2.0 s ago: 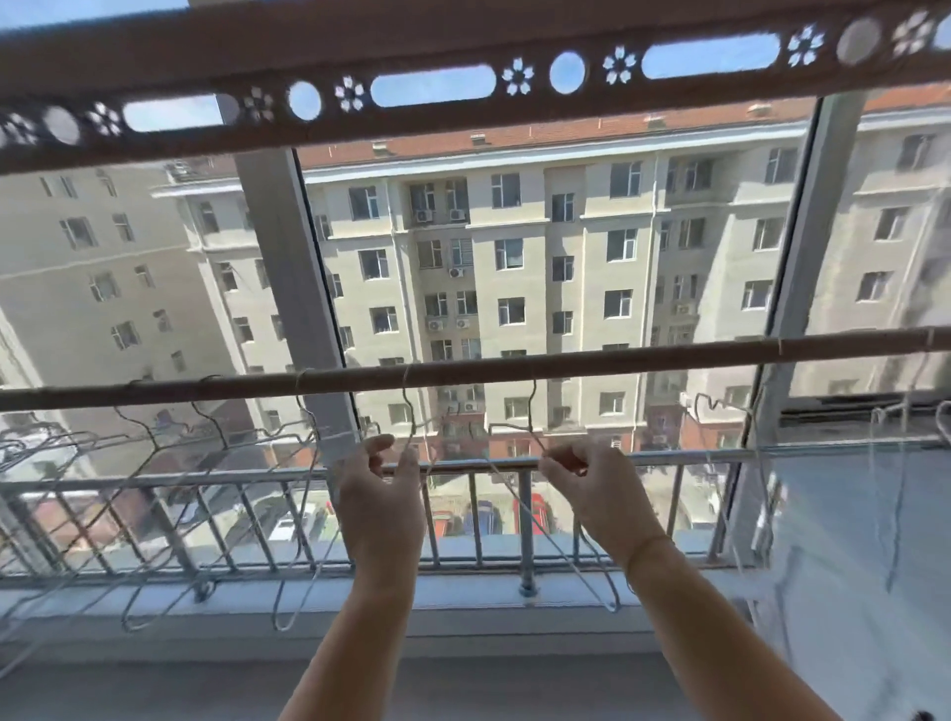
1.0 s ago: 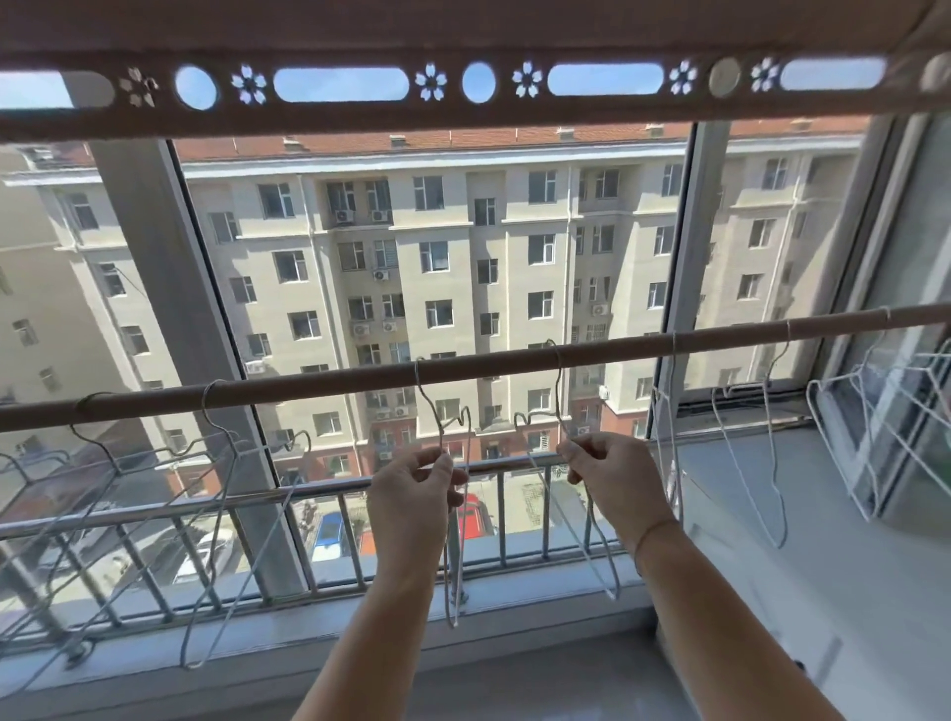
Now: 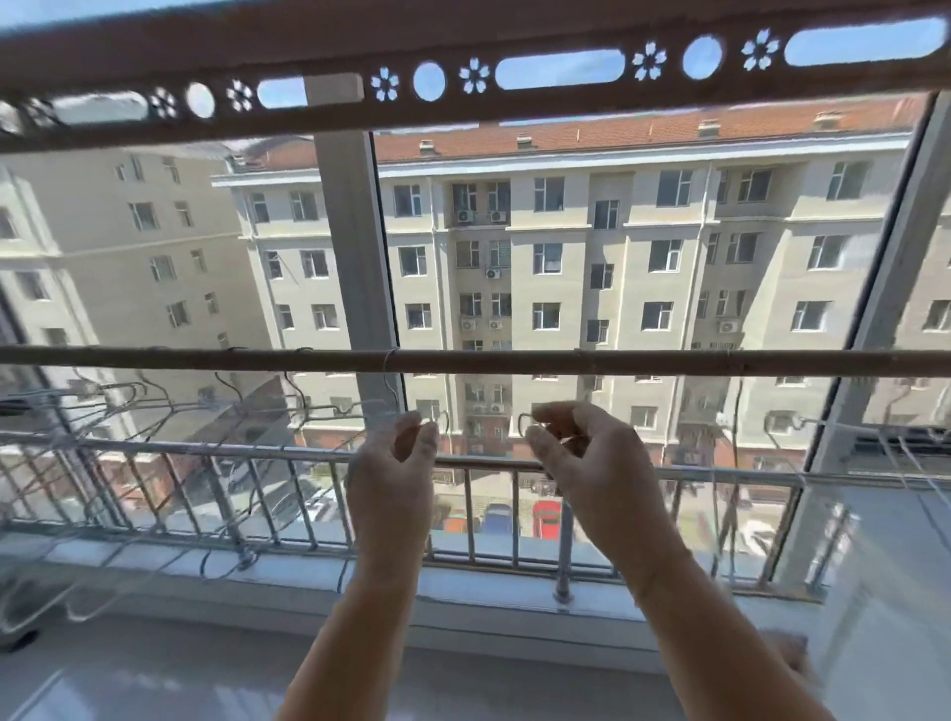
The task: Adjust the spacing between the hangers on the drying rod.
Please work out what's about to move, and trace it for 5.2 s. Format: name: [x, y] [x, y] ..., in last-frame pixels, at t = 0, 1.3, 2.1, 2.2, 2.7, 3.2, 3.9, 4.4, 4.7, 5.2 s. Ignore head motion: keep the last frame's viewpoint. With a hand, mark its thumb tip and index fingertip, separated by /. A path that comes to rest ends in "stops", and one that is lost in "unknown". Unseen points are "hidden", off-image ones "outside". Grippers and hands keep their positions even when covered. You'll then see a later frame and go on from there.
white wire hanger: [576, 483] [497, 477] [455, 484] [423, 484] [423, 484] [423, 484] [423, 484] hidden hidden hidden
white wire hanger: [282, 476] [282, 476] [282, 476] [282, 476] [317, 509] [361, 511] [272, 478] [82, 469] stops
pale pink wire hanger: [201, 483] [201, 483] [201, 483] [201, 483] [215, 498] [236, 509] [159, 481] stops
pale blue wire hanger: [126, 483] [126, 483] [126, 483] [126, 483] [126, 483] [126, 483] [131, 474] [134, 487] [102, 491] [108, 480]
dark grey wire hanger: hidden hidden hidden hidden hidden outside outside outside outside [131, 448]
left hand: [431, 421]/[420, 408] [400, 432]/[401, 434] [351, 433]/[354, 433] [312, 429]/[314, 426] [103, 426]/[107, 418] [168, 445]/[177, 443] [90, 408]/[97, 398] outside outside outside
right hand: [530, 423]/[531, 409] [503, 446]/[495, 443] [471, 439]/[496, 413] [434, 428]/[461, 393] [179, 438]/[214, 428] [244, 453]/[256, 446] [217, 416]/[236, 395] [63, 437]/[78, 447] [47, 432]/[29, 455] [39, 432]/[69, 425]

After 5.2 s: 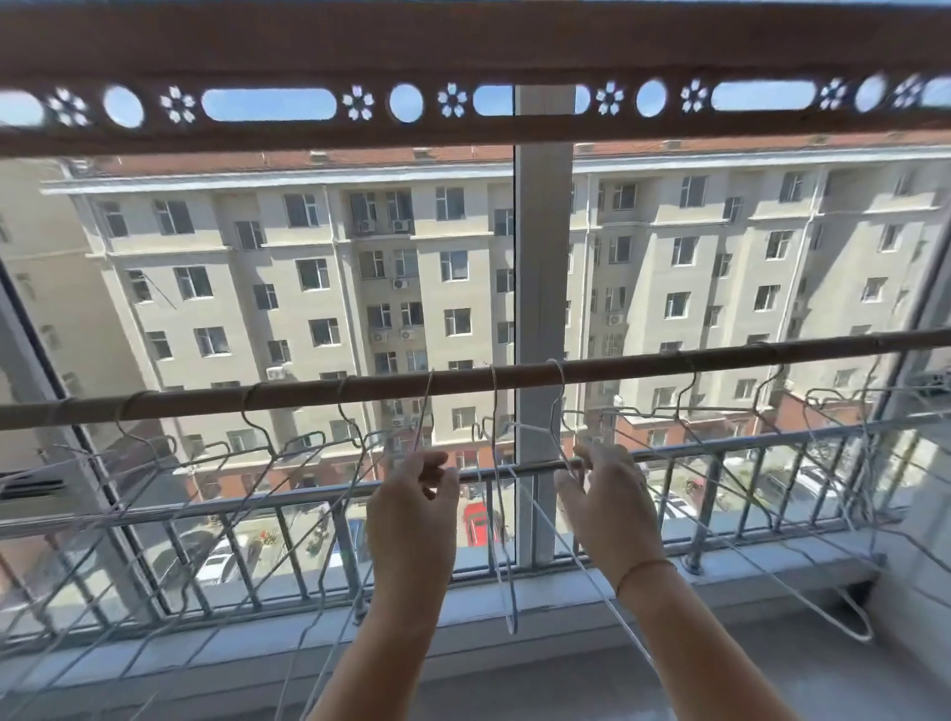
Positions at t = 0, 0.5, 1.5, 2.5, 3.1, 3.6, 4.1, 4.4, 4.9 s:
white wire hanger: [788, 483] [788, 483] [788, 483] [788, 483] [921, 443] [894, 447] [850, 457] stops
pale pink wire hanger: [721, 498] [721, 498] [785, 479] [910, 487] [909, 479] [909, 479] [869, 462] [838, 457] [752, 484]
pale blue wire hanger: [580, 513] [599, 493] [720, 495] [797, 493] [816, 494] [807, 490] [785, 493] [765, 494] [639, 497]
pink wire hanger: [409, 513] [437, 531] hidden hidden hidden hidden hidden hidden [424, 508]
left hand: [452, 460]/[446, 447] [439, 476]/[427, 469] [690, 419]/[659, 401] [773, 438]/[770, 433] [786, 436]/[790, 430] [779, 434]/[777, 428] [759, 434]/[771, 427] [739, 433]/[741, 426] [612, 405]/[595, 396]
right hand: [563, 465]/[570, 453] [592, 441]/[603, 429] [766, 411]/[777, 413] [850, 418]/[849, 440] [876, 416]/[901, 423] [894, 418]/[922, 446] [829, 421]/[834, 436] [835, 417]/[842, 424] [700, 400]/[704, 406]

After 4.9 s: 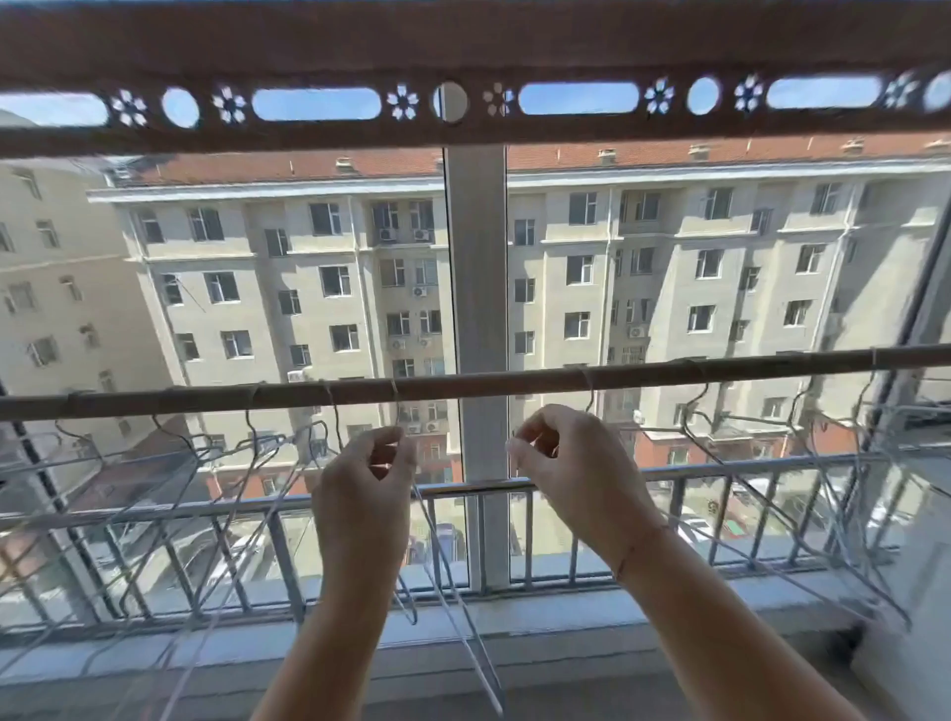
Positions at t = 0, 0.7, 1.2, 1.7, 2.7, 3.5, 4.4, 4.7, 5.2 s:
pale blue wire hanger: [431, 543] [408, 552] [465, 537] [478, 521] [389, 573] hidden hidden hidden hidden
dark grey wire hanger: [357, 505] [368, 532] [394, 528] [402, 517] [290, 529] [290, 529] hidden hidden hidden
pink wire hanger: [230, 543] [230, 543] [230, 543] [230, 543] [233, 572] [200, 559] stops
white wire hanger: hidden outside outside outside [101, 589] [117, 560] stops
left hand: [413, 436]/[403, 425] [350, 509]/[353, 509] [363, 506]/[368, 508] [376, 489]/[383, 493] [100, 533]/[113, 550] outside outside outside outside
right hand: [507, 434]/[516, 442] [395, 490]/[400, 503] [473, 476]/[480, 488] [488, 471]/[496, 478] [196, 525]/[195, 544] [23, 526]/[66, 508] outside outside outside

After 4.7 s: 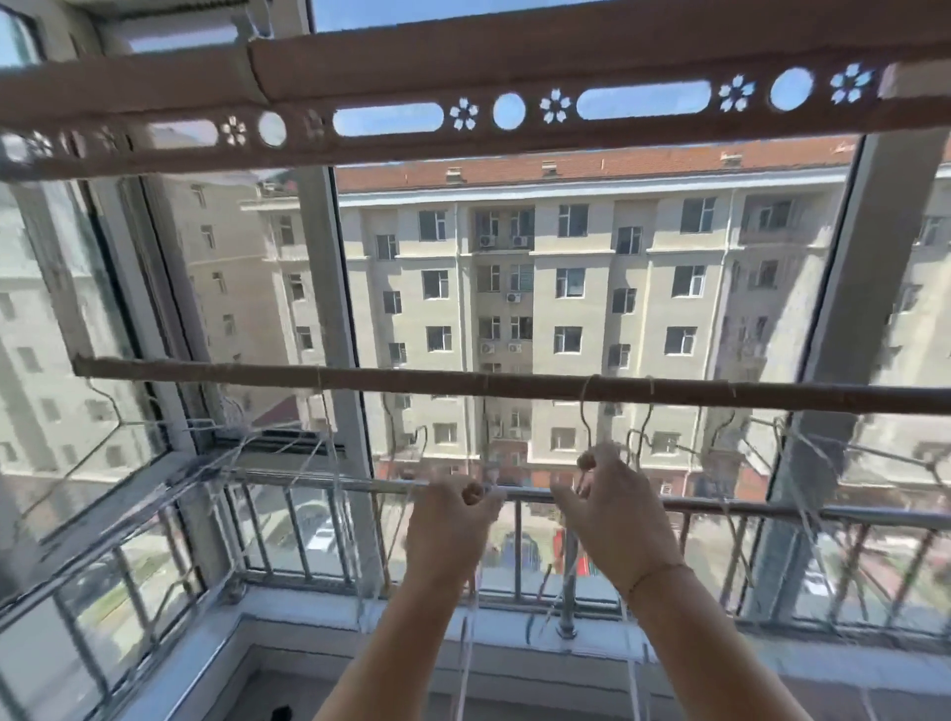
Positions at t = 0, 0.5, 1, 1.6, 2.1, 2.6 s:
white wire hanger: [654, 535] [654, 535] [654, 535] [654, 535] [685, 557] [679, 566]
white wire hanger: [612, 543] [554, 502] [554, 502] [554, 502] [561, 516] [535, 513]
pink wire hanger: [473, 550] [469, 547] [470, 507] [456, 513] stops
left hand: [500, 482]/[492, 501] [357, 437]/[352, 433] [355, 424]/[337, 413] [354, 401]/[339, 400] [583, 474]/[571, 465] [551, 472]/[555, 499]
right hand: [553, 472]/[574, 455] [441, 474]/[464, 463] [490, 441]/[505, 441] [472, 432]/[478, 445] [637, 467]/[644, 468] [643, 464]/[641, 480]

